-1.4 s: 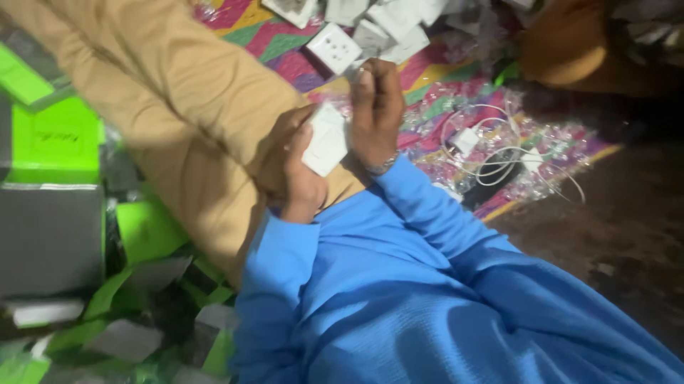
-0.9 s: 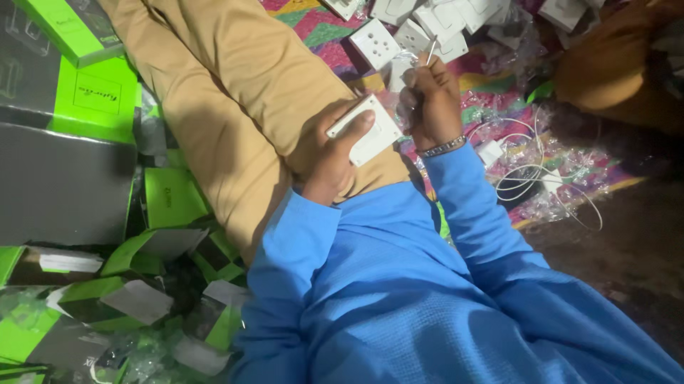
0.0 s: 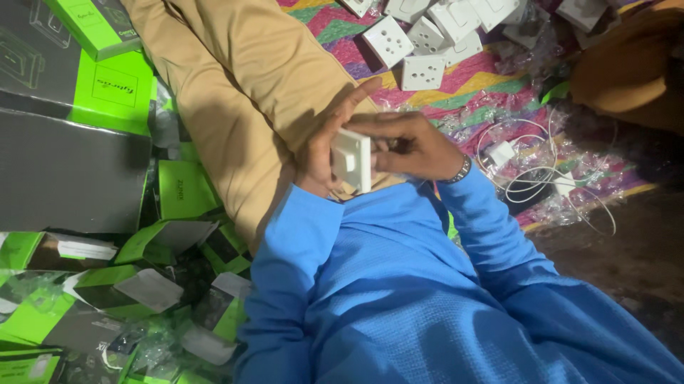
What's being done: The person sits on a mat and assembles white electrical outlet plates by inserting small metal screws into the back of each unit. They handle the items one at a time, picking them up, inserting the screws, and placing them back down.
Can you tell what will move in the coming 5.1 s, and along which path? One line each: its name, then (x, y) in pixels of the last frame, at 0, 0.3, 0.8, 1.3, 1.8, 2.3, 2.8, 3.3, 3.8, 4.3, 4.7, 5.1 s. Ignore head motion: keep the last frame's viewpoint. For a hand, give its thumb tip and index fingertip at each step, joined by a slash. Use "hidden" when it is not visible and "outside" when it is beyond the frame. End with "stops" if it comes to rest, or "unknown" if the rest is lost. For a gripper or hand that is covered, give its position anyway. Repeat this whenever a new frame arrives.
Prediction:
white switch plate: (353, 160) (345, 167) (406, 199) (400, 180) (134, 159) (382, 140) hidden hidden hidden hidden hidden hidden
clear plastic wrapper: (378, 155) (362, 166) (432, 146) (414, 152) (270, 188) hidden hidden hidden hidden hidden hidden hidden
clear plastic wrapper: hidden hidden hidden hidden hidden hidden hidden hidden (392, 85) (397, 98) (400, 102) (403, 105)
left hand: (336, 112)/(375, 83) (347, 127)/(368, 91) (431, 176)/(421, 159) (407, 146)/(397, 147) (183, 160)/(106, 174) (381, 147)/(369, 116) (307, 161)/(292, 146) (392, 137)/(382, 113) (374, 43)/(394, 56) (380, 48)/(393, 69) (366, 39)/(384, 36) (370, 54)/(384, 61)
right hand: (372, 159)/(355, 125) (359, 174)/(356, 145) (457, 104)/(458, 116) (418, 160)/(406, 135) (336, 182)/(330, 160) (384, 141)/(380, 133) (511, 19)/(542, 8) (496, 44)/(516, 41) (453, 73)/(455, 36) (422, 117)/(405, 92) (401, 108)/(404, 83) (399, 107)/(396, 88)

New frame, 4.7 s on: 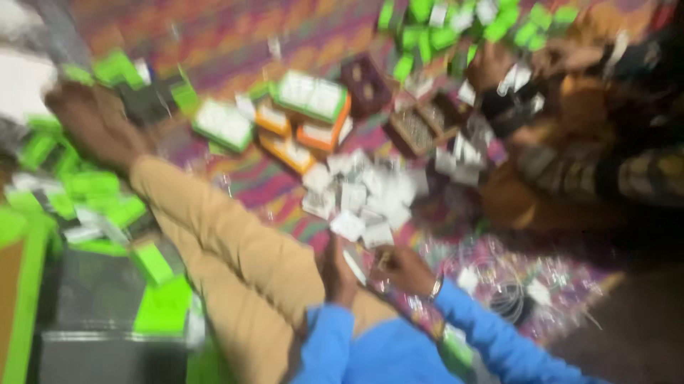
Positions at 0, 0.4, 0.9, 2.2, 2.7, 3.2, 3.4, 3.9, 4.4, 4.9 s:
white switch plate: (355, 267) (358, 267) (371, 272) (369, 250) (392, 262) (384, 259) (374, 249) (366, 248) (370, 254) (363, 251)
clear plastic wrapper: (367, 268) (369, 269) (373, 272) (370, 250) (393, 260) (384, 258) (376, 248) (369, 252) (382, 234) (423, 228)
left hand: (334, 234)/(347, 228) (340, 241)/(352, 242) (358, 242)/(363, 246) (382, 256)/(362, 232) (392, 272)/(388, 245) (385, 254)/(376, 239) (367, 240)/(365, 236) (360, 240)/(357, 222) (365, 261)/(378, 229) (357, 254)/(367, 230)
right hand: (372, 271)/(369, 253) (373, 271)/(367, 257) (379, 274)/(377, 260) (387, 251)/(388, 258) (416, 204)/(411, 217) (417, 201)/(419, 196) (385, 256)/(384, 238) (374, 260)/(373, 253) (393, 219)/(394, 223) (440, 230)/(435, 237)

